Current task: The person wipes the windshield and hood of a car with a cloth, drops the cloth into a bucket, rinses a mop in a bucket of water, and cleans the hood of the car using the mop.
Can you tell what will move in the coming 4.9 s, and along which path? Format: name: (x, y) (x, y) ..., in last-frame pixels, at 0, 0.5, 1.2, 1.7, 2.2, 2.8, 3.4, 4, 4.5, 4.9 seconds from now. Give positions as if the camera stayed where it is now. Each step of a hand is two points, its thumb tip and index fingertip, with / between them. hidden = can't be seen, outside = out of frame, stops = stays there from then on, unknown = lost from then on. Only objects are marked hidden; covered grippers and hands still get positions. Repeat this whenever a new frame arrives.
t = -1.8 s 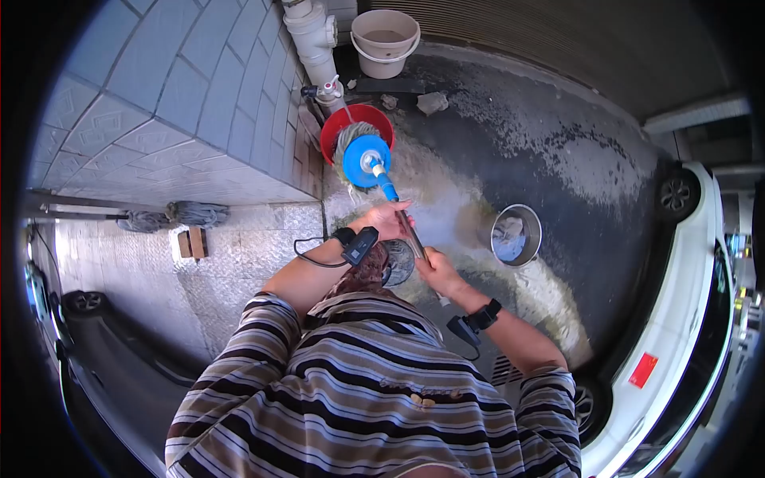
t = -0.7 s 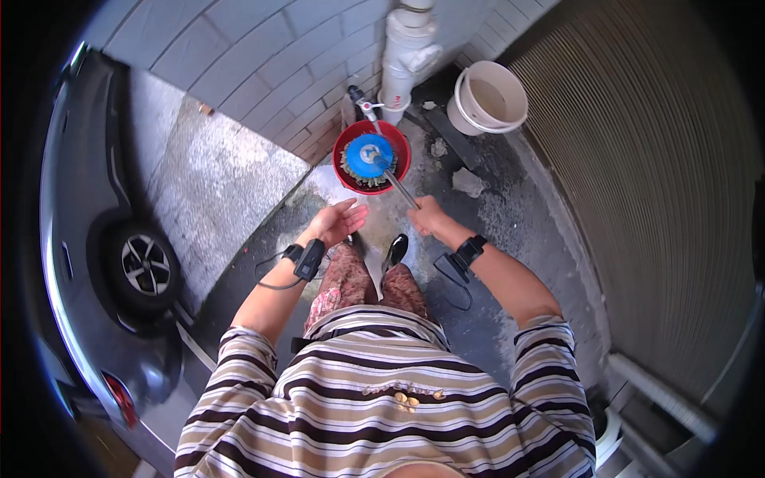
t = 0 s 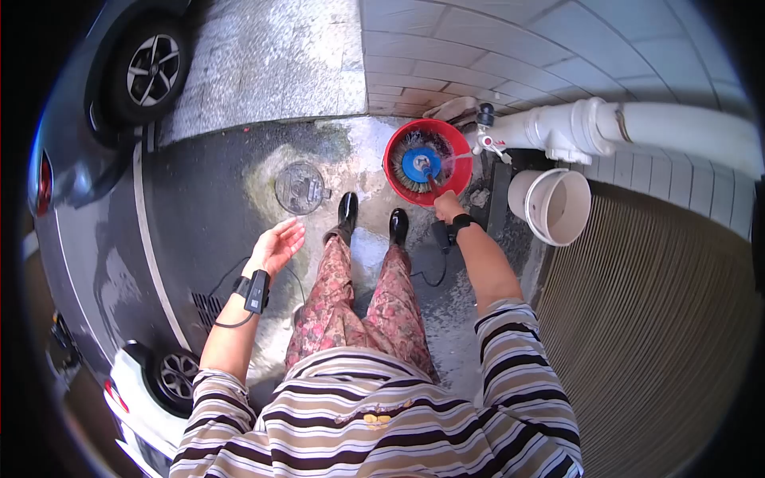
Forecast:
blue-headed mop with metal handle: (428, 174) (425, 172) (434, 175) (425, 168) (413, 181) (417, 173) (417, 176) (406, 200) (407, 210) (410, 209)
left hand: (289, 221)/(295, 220) (323, 251)/(331, 248) (306, 249)/(314, 246) (336, 258)/(343, 254) (334, 240)/(343, 236) (342, 248)/(350, 244) (348, 247)/(357, 243) (434, 204)/(445, 216) (413, 186)/(414, 198) (409, 190)/(409, 197)
right hand: (437, 200)/(436, 206) (429, 191)/(428, 196) (461, 211)/(461, 216) (430, 192)/(432, 198) (454, 208)/(456, 214) (429, 200)/(434, 203) (434, 202)/(438, 205) (476, 283)/(483, 293) (497, 338)/(507, 339) (469, 147)/(486, 144)

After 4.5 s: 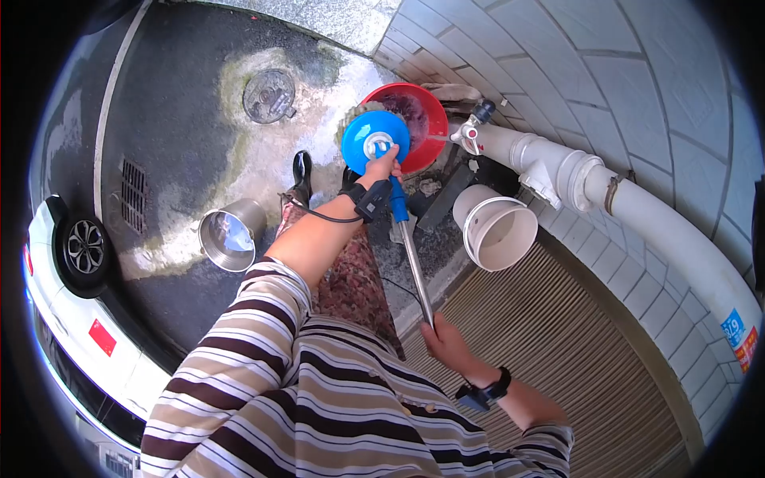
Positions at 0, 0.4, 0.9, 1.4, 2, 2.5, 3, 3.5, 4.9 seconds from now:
blue-headed mop with metal handle: (387, 167) (385, 167) (385, 164) (382, 164) (401, 169) (415, 185) (436, 182) (443, 200) (429, 178)
left hand: (399, 147)/(395, 159) (393, 149)/(389, 155) (393, 144)/(390, 151) (392, 148)/(389, 154) (408, 155)/(412, 164) (424, 201)/(418, 190) (409, 228)/(420, 200) (469, 151)/(481, 133) (481, 155)/(470, 118)
right hand: (425, 324)/(432, 329) (478, 143)/(490, 149) (456, 122)/(456, 146) (468, 139)/(473, 141) (413, 167)/(423, 173) (401, 176)/(422, 188) (422, 170)/(430, 183) (431, 187)/(438, 199) (435, 189)/(434, 186)

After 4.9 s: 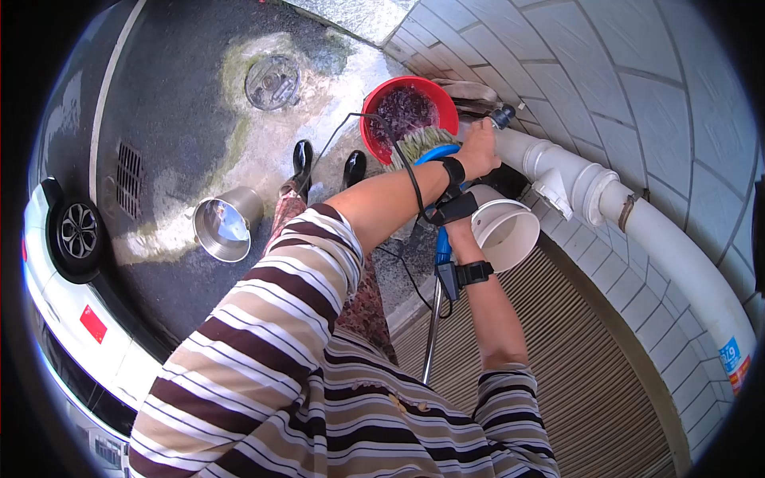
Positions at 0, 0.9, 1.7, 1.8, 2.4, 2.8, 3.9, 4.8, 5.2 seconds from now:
blue-headed mop with metal handle: (440, 179) (442, 182) (439, 187) (443, 192) (435, 186) (444, 173) (449, 179) (433, 240) (445, 252)
left hand: (497, 160)/(488, 119) (510, 167)/(499, 132) (494, 163)/(492, 123) (490, 160)/(488, 116) (378, 106)/(412, 117) (425, 108)/(430, 112) (442, 126)/(446, 126) (470, 183)/(459, 182) (485, 196)/(484, 166)
right hand: (445, 191)/(444, 188) (447, 194)/(448, 195) (432, 189)/(440, 197) (431, 187)/(438, 195) (428, 178)/(431, 187) (436, 167)/(440, 180) (460, 171)/(450, 185) (402, 246)/(435, 213) (419, 276)/(451, 235)

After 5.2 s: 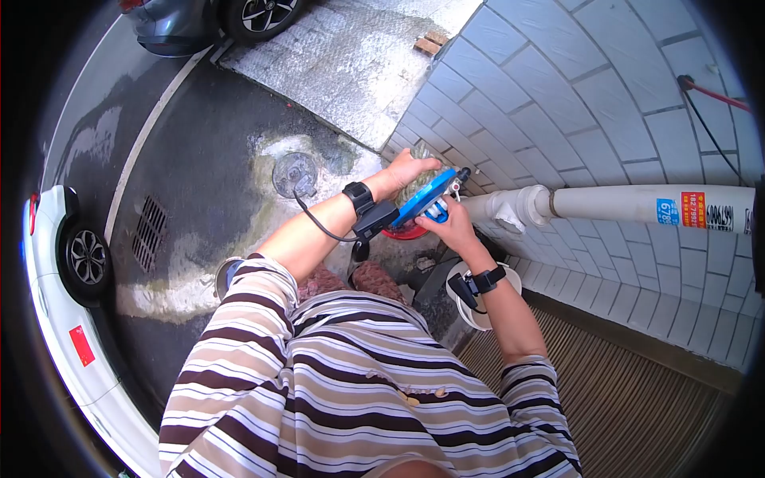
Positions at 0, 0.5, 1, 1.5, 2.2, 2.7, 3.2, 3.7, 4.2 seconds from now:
blue-headed mop with metal handle: (430, 206) (435, 214) (434, 225) (434, 236) (442, 229) (444, 224) (447, 224) (450, 221) (451, 207)
left hand: (440, 163)/(440, 161) (455, 171)/(449, 180) (456, 198)/(448, 196) (459, 197)/(453, 200) (455, 185)/(453, 189) (467, 187)/(450, 185) (454, 182)/(451, 186) (461, 160)/(465, 168) (407, 163)/(425, 182)
right hand: (419, 221)/(433, 207) (423, 225)/(444, 213) (423, 235)/(442, 233) (416, 239)/(418, 242) (428, 238)/(445, 232) (432, 233)/(449, 224) (439, 232)/(454, 222) (439, 227)/(460, 219) (445, 202)/(446, 208)

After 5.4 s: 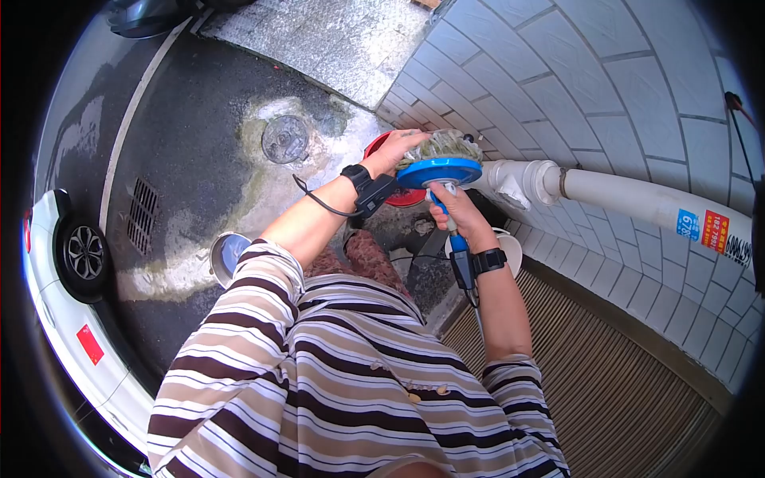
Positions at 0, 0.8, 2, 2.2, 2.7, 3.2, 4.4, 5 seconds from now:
blue-headed mop with metal handle: (446, 189) (453, 181) (444, 175) (447, 174) (444, 157) (275, 125) (90, 202) (86, 269)
left hand: (429, 136)/(433, 138) (428, 116)/(431, 128) (415, 130)/(426, 134) (424, 139)/(433, 137) (411, 120)/(407, 132) (211, 126)/(253, 116) (88, 203)/(91, 195) (93, 278)/(92, 271)
right hand: (432, 184)/(432, 199) (434, 186)/(450, 184) (434, 184)/(441, 177) (436, 182)/(442, 177) (435, 171)/(444, 160) (268, 150)/(291, 118) (95, 195)/(75, 199) (85, 208)/(86, 200)

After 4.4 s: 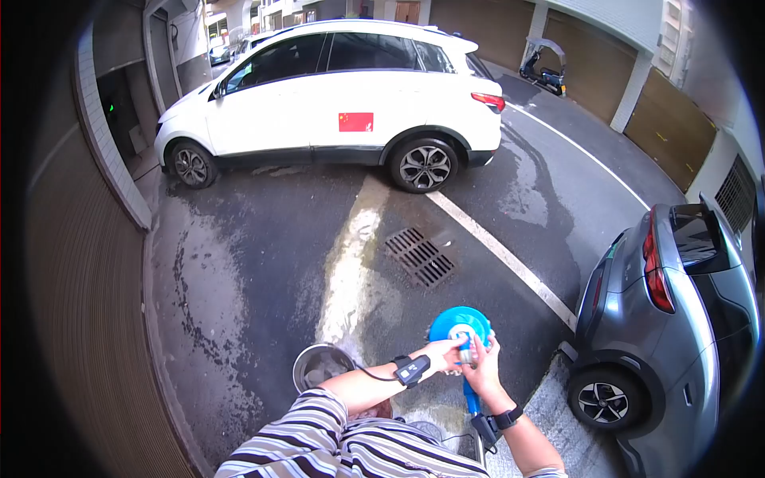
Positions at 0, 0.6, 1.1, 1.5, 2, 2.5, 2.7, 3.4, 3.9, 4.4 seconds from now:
blue-headed mop with metal handle: (464, 349) (408, 259) (391, 216) (366, 199) (302, 168) (260, 145) (245, 138) (199, 110) (184, 97) (176, 85)
left hand: (465, 338)/(470, 341) (395, 249)/(402, 250) (372, 213)/(380, 213) (350, 200)/(356, 201) (295, 175)/(300, 177) (273, 151)/(275, 152) (259, 142)/(262, 142) (216, 114)/(219, 114) (196, 102)/(199, 101) (181, 93)/(182, 90)
right hand: (465, 366)/(480, 334) (464, 326)/(470, 324) (477, 270)/(484, 269) (439, 235)/(447, 237) (360, 176)/(364, 177) (302, 144)/(305, 144) (282, 137)/(284, 137) (218, 116)/(220, 116) (197, 104)/(199, 105) (183, 92)/(184, 93)

